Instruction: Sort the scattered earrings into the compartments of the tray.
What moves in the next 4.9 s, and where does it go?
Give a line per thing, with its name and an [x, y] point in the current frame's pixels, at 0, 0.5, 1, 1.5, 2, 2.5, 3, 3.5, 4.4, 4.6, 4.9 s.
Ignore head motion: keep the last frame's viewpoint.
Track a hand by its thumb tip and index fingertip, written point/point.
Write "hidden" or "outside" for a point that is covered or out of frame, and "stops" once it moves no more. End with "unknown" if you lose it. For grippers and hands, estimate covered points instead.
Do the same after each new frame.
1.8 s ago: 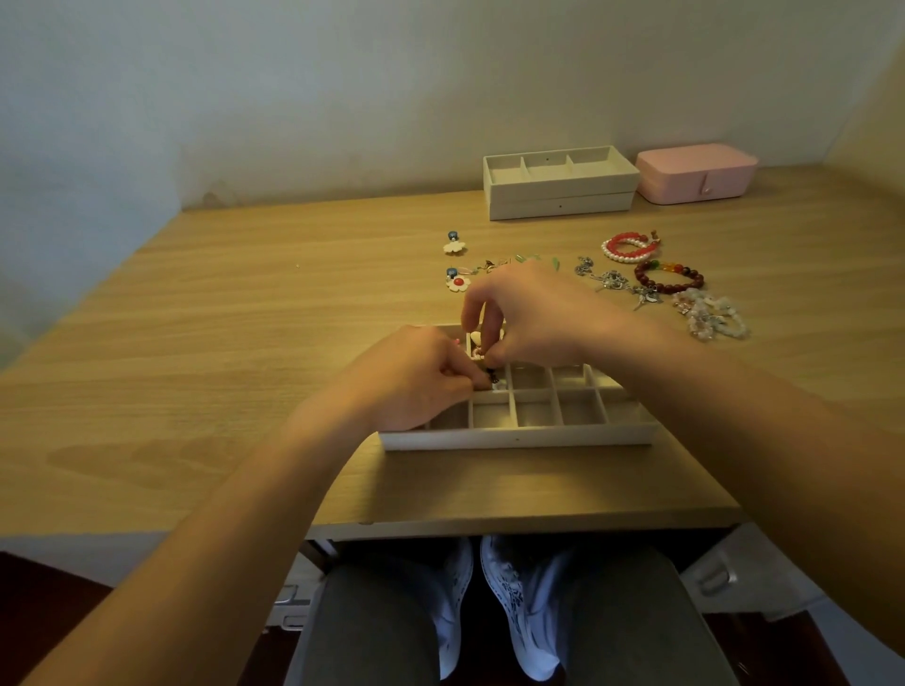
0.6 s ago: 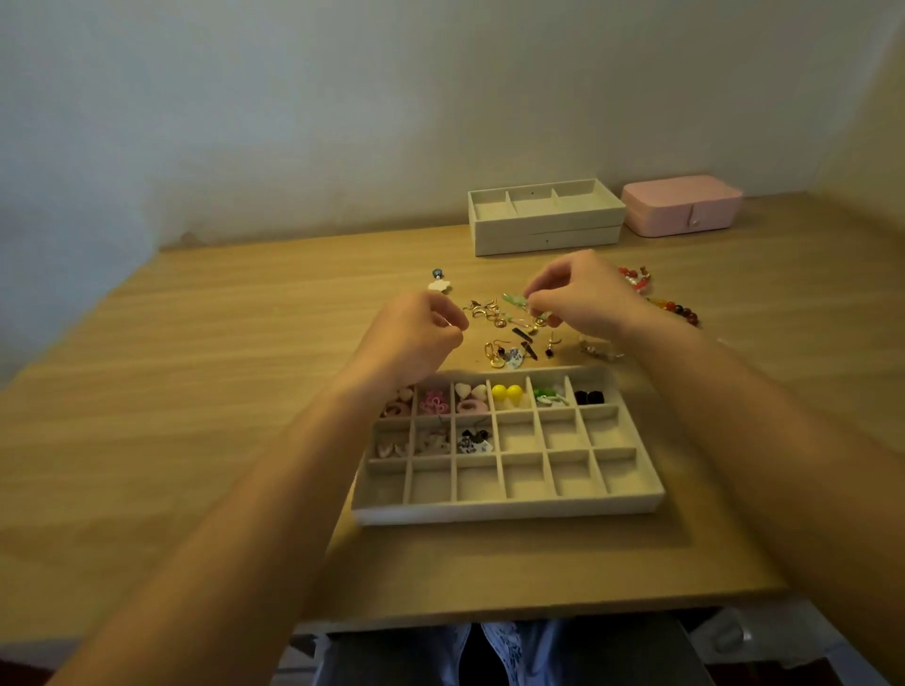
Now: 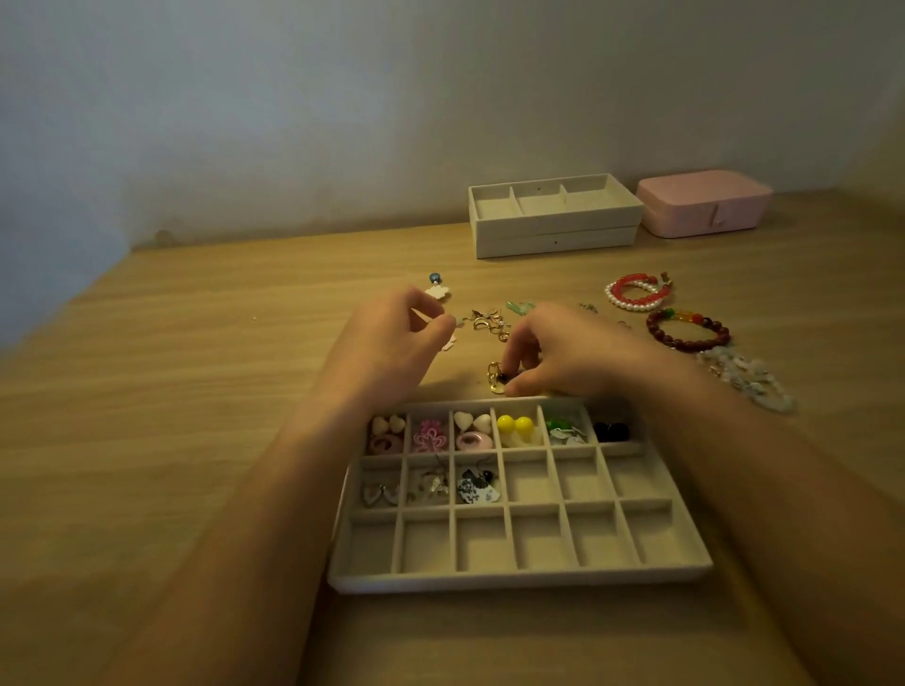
black and white patterned tassel earring: [505, 378] [516, 383] [499, 340] [487, 316] [472, 311] [468, 323] [455, 456] [457, 455] [466, 438] [470, 437] [464, 426]
left hand: [456, 309]/[448, 311] [469, 317]/[462, 323] [484, 342]/[485, 315] [480, 318]/[480, 304] [441, 295]/[436, 278] [447, 287]/[447, 271] [463, 409]/[461, 392] [459, 407]/[459, 393] [463, 392]/[462, 373] [466, 387]/[463, 370] [452, 384]/[450, 365]
right hand: [499, 389]/[496, 375] [516, 393]/[511, 379] [492, 340]/[486, 328] [494, 310]/[486, 297] [498, 328]/[489, 317] [498, 362]/[480, 354] [484, 472]/[456, 473] [501, 473]/[479, 464] [483, 476]/[457, 426] [458, 477]/[454, 466] [478, 462]/[469, 462]

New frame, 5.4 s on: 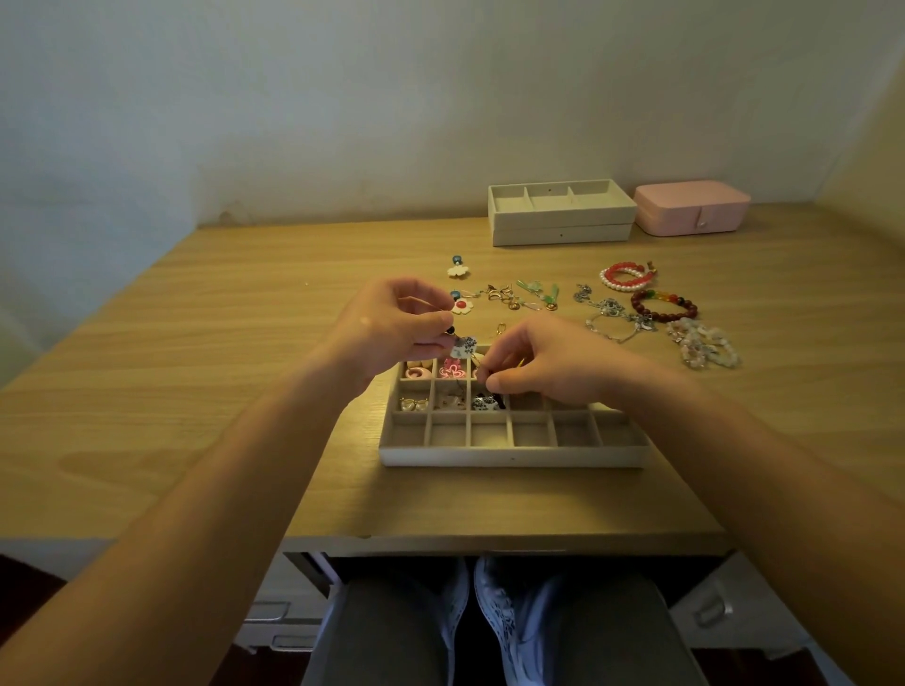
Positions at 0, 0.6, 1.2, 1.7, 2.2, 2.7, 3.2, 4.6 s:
black and white patterned tassel earring: [464, 348] [459, 358] [477, 371] [486, 395] [484, 397] [486, 400] [487, 400] [471, 400]
left hand: [453, 323]/[453, 311] [468, 332]/[465, 320] [474, 346]/[475, 335] [474, 364]/[475, 356] [480, 369]/[487, 366] [474, 373]/[490, 360] [456, 383]/[490, 369] [475, 277]/[495, 287]
right hand: [479, 383]/[471, 383] [478, 395]/[468, 397] [486, 361]/[481, 361] [491, 379]/[480, 381] [495, 390]/[483, 391] [502, 393]/[487, 395] [509, 380]/[478, 391] [494, 340]/[493, 336]

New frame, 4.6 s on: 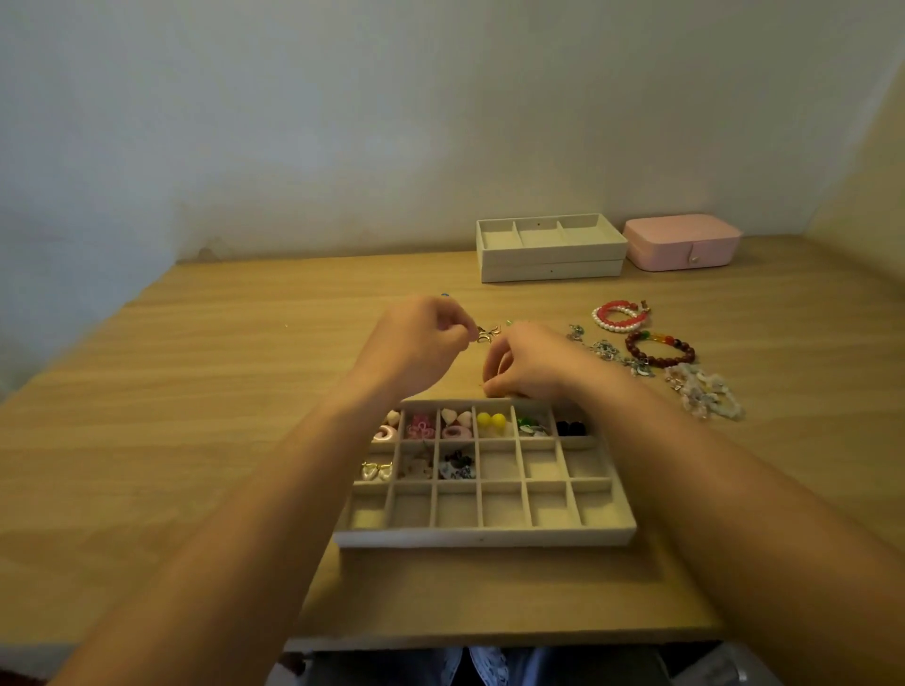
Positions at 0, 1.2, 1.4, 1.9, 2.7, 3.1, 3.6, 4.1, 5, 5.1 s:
gold hoop earring: hidden [486, 344] [484, 353] [495, 396] [492, 466] [511, 482] stops
left hand: [461, 326]/[482, 336] [483, 351]/[481, 336] [482, 359]/[475, 341] [483, 401]/[473, 383] [470, 402]/[462, 387] [456, 416]/[487, 432] [507, 449]/[511, 441] [464, 395]/[461, 377] [465, 375]/[476, 379] [452, 369]/[464, 376]
right hand: [483, 388]/[482, 383] [496, 348]/[487, 342] [490, 354]/[483, 347] [500, 399]/[493, 394] [488, 449]/[484, 446] [499, 431]/[486, 441] [525, 394]/[507, 394] [530, 387]/[514, 381] [571, 331]/[563, 337] [564, 342]/[552, 339]

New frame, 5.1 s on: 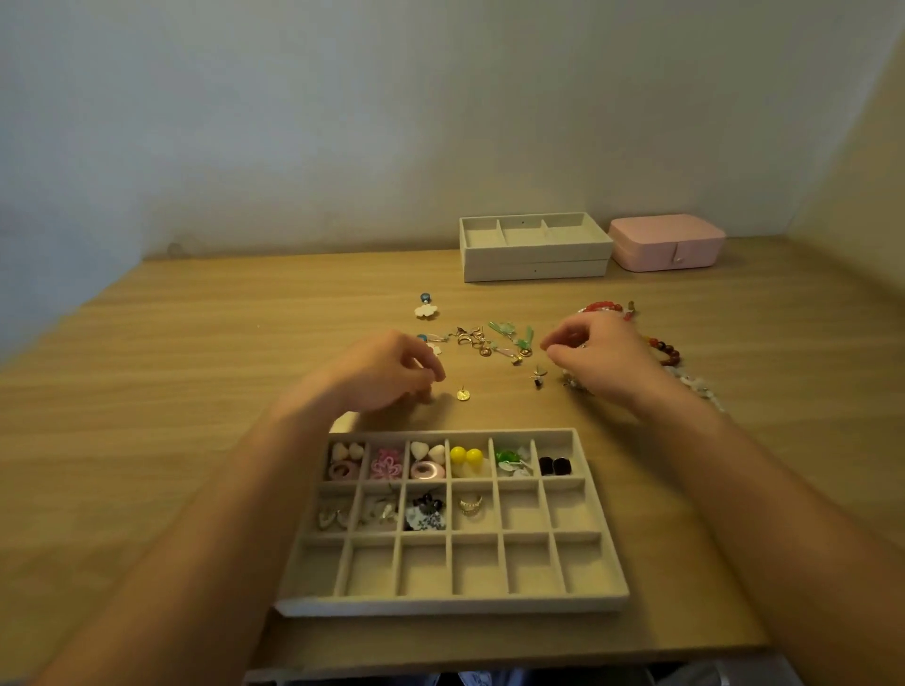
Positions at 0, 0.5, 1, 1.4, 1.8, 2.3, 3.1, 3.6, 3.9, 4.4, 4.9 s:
gold hoop earring: [464, 337] [464, 337] [464, 341] [464, 317] [475, 327] [490, 413] [501, 464] [502, 502] [497, 501] [506, 485] [509, 490]
left hand: [430, 374]/[443, 381] [425, 345]/[442, 350] [425, 348]/[433, 353] [453, 305]/[457, 315] [464, 309]/[472, 322] [492, 414]/[494, 415] [499, 457]/[498, 450] [479, 468]/[502, 477] [480, 467]/[504, 473] [497, 482]/[507, 479] [500, 484]/[504, 482]
right hand: [546, 346]/[535, 342] [483, 341]/[466, 337] [469, 336]/[457, 341] [468, 308]/[453, 307] [478, 315]/[463, 314] [486, 406]/[481, 401] [495, 464]/[496, 461] [501, 508]/[495, 506] [499, 508]/[489, 509] [522, 476]/[502, 494] [520, 487]/[501, 502]

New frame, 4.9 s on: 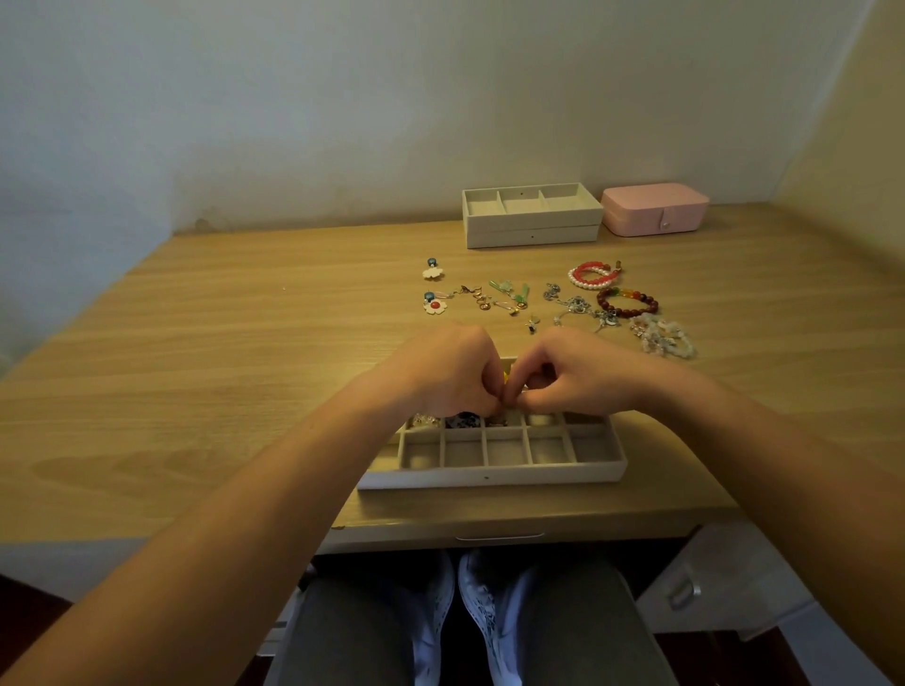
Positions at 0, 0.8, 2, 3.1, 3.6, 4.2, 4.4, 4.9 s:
gold hoop earring: [505, 403] [495, 418] [496, 416] [509, 393] [510, 360] [503, 395] [501, 405] [497, 415]
left hand: [498, 402]/[501, 401] [487, 383]/[497, 384] [487, 387]/[499, 389] [507, 397]/[511, 392] [502, 362]/[506, 369] [482, 339]/[491, 358] [481, 344]/[489, 362] [485, 349]/[493, 365]
right hand: [514, 401]/[498, 411] [497, 416]/[482, 422] [499, 412]/[485, 419] [504, 387]/[509, 398] [514, 357]/[511, 358] [501, 390]/[502, 392] [497, 403]/[493, 403] [491, 414]/[484, 414]

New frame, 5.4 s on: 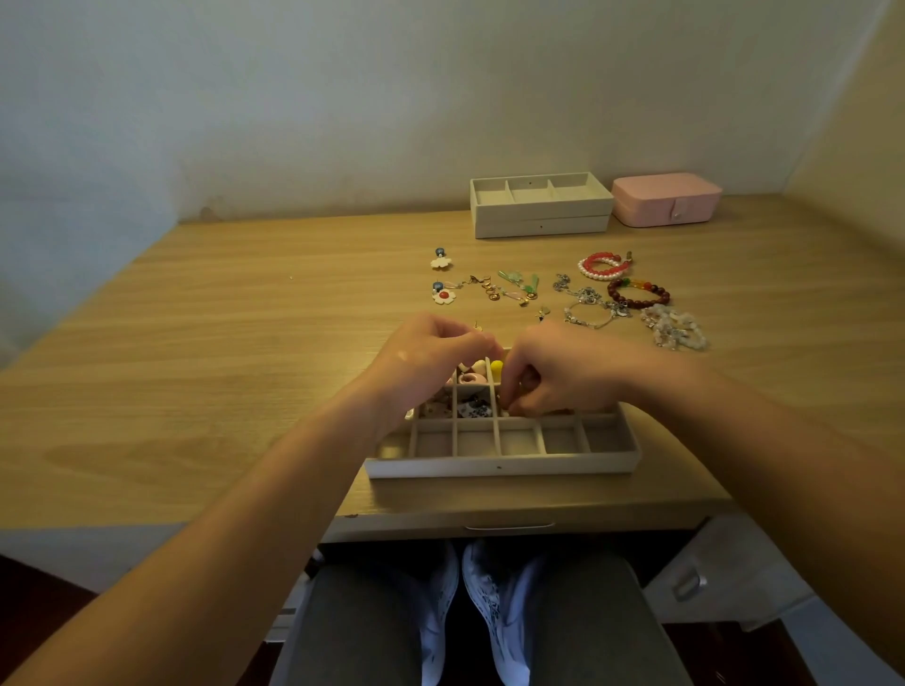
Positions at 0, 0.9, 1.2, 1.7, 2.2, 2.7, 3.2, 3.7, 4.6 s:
white flower earring with red center and blue bead: [444, 294] [444, 294] [444, 294] [445, 296] [446, 296] [477, 265] [483, 265] [489, 266] [510, 294]
left hand: [496, 334]/[504, 354] [461, 296]/[466, 293] [452, 295]/[443, 276] [451, 304]/[444, 286] [445, 295]/[440, 291] [478, 277]/[472, 271] [472, 258]/[470, 255] [461, 265]/[472, 251] [490, 286]/[491, 267]
right hand: [508, 406]/[494, 411] [510, 286]/[500, 280] [489, 291]/[481, 284] [484, 283]/[476, 276] [483, 285]/[475, 280] [470, 262]/[468, 263] [483, 257]/[471, 252] [487, 257]/[480, 259] [516, 292]/[502, 286]

